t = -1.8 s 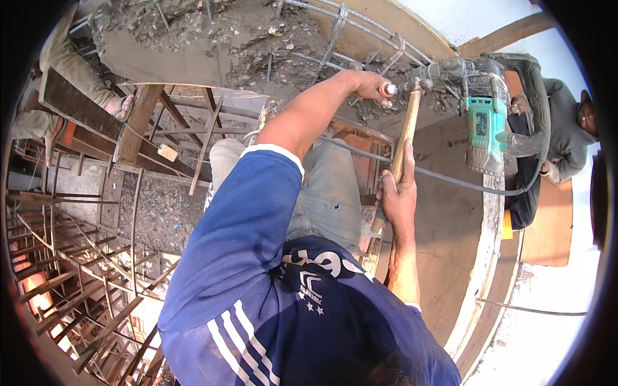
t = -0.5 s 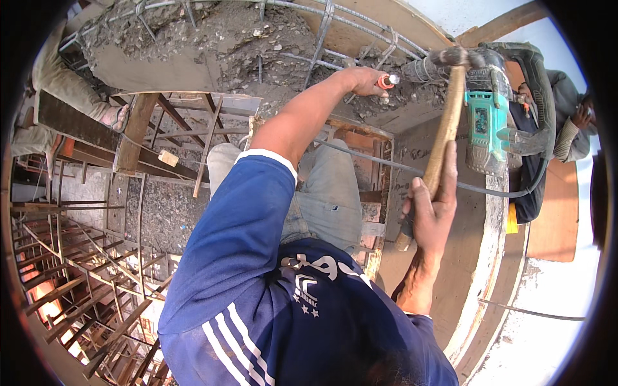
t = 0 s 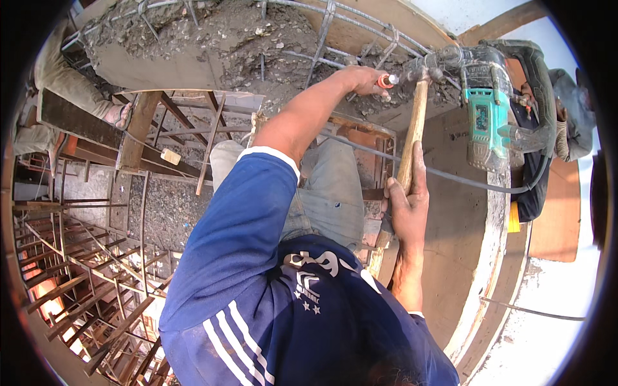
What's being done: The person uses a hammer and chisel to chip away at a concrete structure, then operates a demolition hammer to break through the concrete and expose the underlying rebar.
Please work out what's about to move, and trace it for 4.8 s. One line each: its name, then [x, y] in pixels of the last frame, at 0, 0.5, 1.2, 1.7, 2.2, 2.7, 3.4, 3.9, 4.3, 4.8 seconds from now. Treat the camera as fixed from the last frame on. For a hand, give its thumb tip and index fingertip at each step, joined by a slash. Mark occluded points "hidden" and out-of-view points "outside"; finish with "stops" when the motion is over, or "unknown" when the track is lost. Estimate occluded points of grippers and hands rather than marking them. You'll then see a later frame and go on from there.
wooden-handled ball-peen hammer: [412, 145] [400, 139] [399, 243] [414, 239] [449, 222] [488, 165] [543, 203] [546, 225] [501, 141] [485, 130]
orange-handled chisel: [383, 82] [381, 80] [366, 120] [364, 107] [387, 66] [390, 68] [393, 65] [387, 65] stops
left hand: [386, 96]/[386, 78] [385, 92]/[381, 80] [371, 123]/[376, 112] [383, 104]/[375, 95] [404, 78]/[390, 71] [400, 80]/[390, 59] [403, 76]/[388, 59] [397, 77]/[385, 58] [398, 79]/[385, 62] [398, 82]/[386, 65]
right hand: [390, 182]/[418, 144] [383, 178]/[404, 146] [369, 244]/[374, 240] [390, 244]/[388, 230] [431, 244]/[404, 219] [439, 203]/[502, 182] [501, 180]/[563, 207] [509, 186]/[556, 181] [469, 150]/[508, 119] [458, 138]/[505, 103]

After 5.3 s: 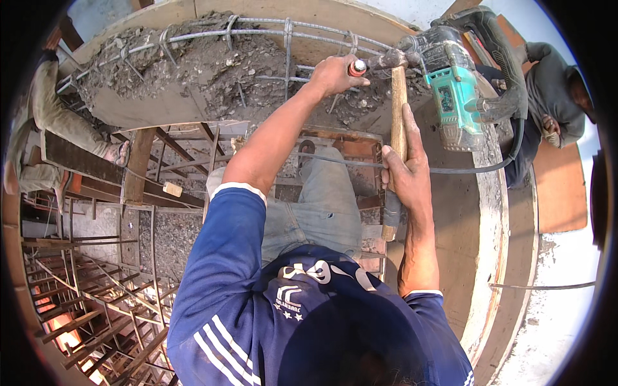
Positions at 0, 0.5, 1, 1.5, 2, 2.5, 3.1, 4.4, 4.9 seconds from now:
wooden-handled ball-peen hammer: [398, 135] [416, 159] [409, 183] [405, 185] [402, 140] [363, 96] [314, 120] [447, 179] [498, 192]
orange-handled chisel: [354, 69] [358, 74] [348, 53] [306, 94] [309, 91] [312, 80] [318, 83] [329, 106] [353, 87]
left hand: [368, 82]/[355, 69] [363, 83]/[355, 73] [366, 62]/[361, 62] [322, 92]/[320, 88] [323, 85]/[320, 82] [326, 76]/[325, 76] [335, 77]/[329, 75] [339, 113]/[344, 106] [358, 99]/[363, 94]
right hand: [388, 150]/[404, 106] [396, 195]/[419, 158] [396, 205]/[418, 172] [385, 208]/[387, 196] [386, 172]/[417, 126] [351, 120]/[374, 37] [334, 133]/[307, 110] [425, 209]/[415, 190] [464, 220]/[456, 179]

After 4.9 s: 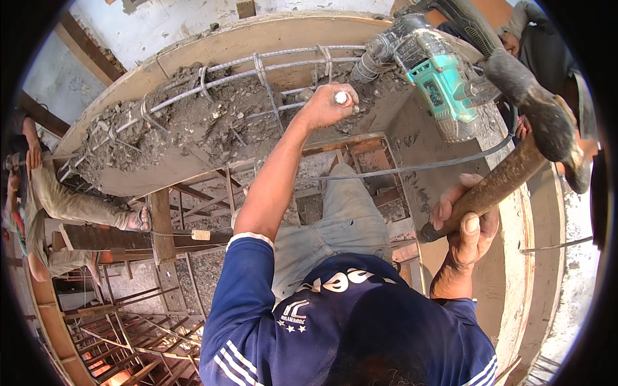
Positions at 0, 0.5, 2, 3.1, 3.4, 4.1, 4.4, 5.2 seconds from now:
wooden-handled ball-peen hammer: [504, 180] [404, 171] [402, 165] [392, 152] [502, 255] [389, 152] [487, 175] [477, 231]
orange-handled chisel: [342, 99] [361, 105] [369, 122] [362, 92] [381, 87] [376, 94] [378, 114] [375, 107]
left hand: [350, 110]/[354, 103] [366, 118]/[367, 109] [373, 119]/[368, 115] [369, 92]/[362, 91] [380, 90]/[372, 88] [377, 94]/[370, 91] [379, 113]/[370, 110] [378, 107]/[371, 103]
right hand: [474, 220]/[462, 175] [396, 188]/[402, 189] [395, 182]/[400, 196] [393, 174]/[398, 191] [547, 324]/[542, 225] [390, 171]/[392, 191] [488, 208]/[455, 185] [468, 241]/[441, 194]

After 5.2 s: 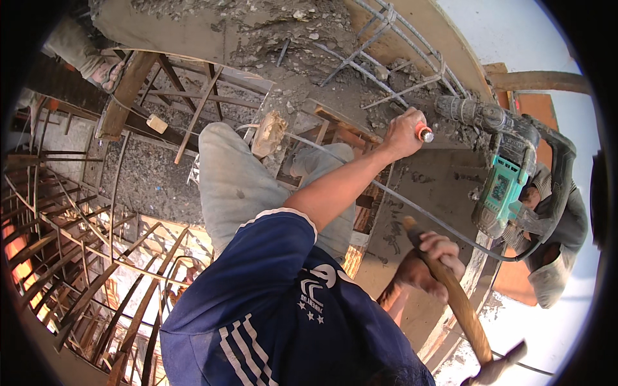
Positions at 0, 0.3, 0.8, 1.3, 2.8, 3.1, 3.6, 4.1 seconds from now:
wooden-handled ball-peen hammer: [460, 304] [487, 259] [466, 232] [379, 192] [440, 332] stops
orange-handled chisel: [422, 132] [423, 123] [417, 133] [386, 114] [472, 302] [475, 288] [485, 304] [485, 304]
teal and grey demolition hammer: [512, 164] [512, 164] [512, 164] [512, 164] [512, 164] [512, 164] [511, 161] [508, 151]
left hand: [423, 133]/[421, 126] [422, 127]/[421, 120] [416, 135]/[415, 126] [392, 118]/[389, 112] [456, 299]/[466, 297] [461, 280]/[472, 275] [481, 188]/[472, 160] [512, 171]/[516, 166]
right hand: [447, 306]/[446, 255] [476, 277]/[445, 248] [446, 259]/[417, 238] [376, 218]/[364, 228] [465, 333]/[474, 331] [495, 300]/[504, 292] [544, 214]/[550, 182] [556, 196]/[559, 157]

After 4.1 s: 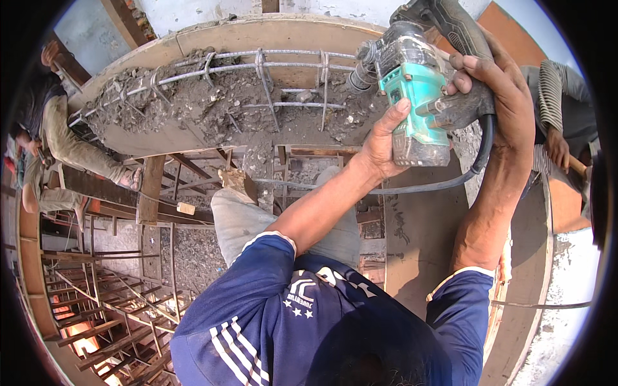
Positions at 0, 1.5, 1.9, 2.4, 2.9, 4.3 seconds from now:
teal and grey demolition hammer: [415, 75] [409, 235] [386, 235] [373, 227] [343, 232] [343, 225]
left hand: [405, 88]/[439, 80] [366, 283]/[390, 266] [347, 265]/[360, 257] [337, 241]/[338, 240] [294, 233]/[288, 215] [300, 220]/[292, 212]
right hand: [470, 59]/[453, 24] [457, 312]/[453, 264] [413, 275]/[414, 263] [391, 271]/[391, 259] [350, 271]/[350, 264] [355, 261]/[357, 256]

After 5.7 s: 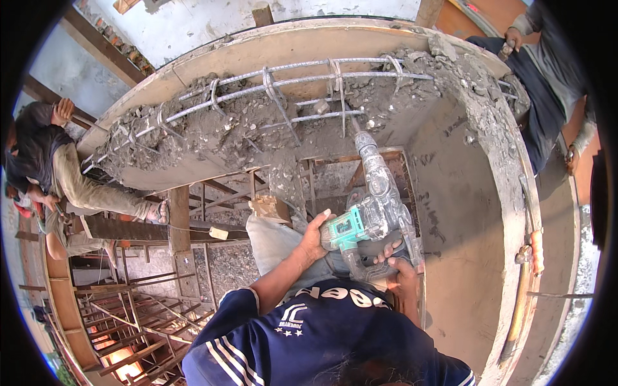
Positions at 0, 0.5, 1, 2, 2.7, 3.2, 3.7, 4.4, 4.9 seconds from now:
teal and grey demolition hammer: [377, 214] [377, 267] [383, 270] [386, 256] [380, 245] [378, 236] [393, 214] [392, 227] [396, 256]
left hand: [329, 214]/[340, 217] [337, 254]/[338, 262] [341, 256]/[340, 260] [347, 245]/[346, 252] [342, 234]/[346, 241] [340, 226]/[346, 232] [349, 216]/[356, 220] [339, 234]/[344, 239] [355, 249]/[372, 253]
right hand: [391, 262]/[395, 245] [382, 323]/[390, 305] [386, 327]/[395, 308] [389, 298]/[395, 286] [392, 287]/[399, 275] [384, 280]/[391, 267] [415, 253]/[416, 239] [423, 267]/[417, 255] [405, 315]/[412, 294]

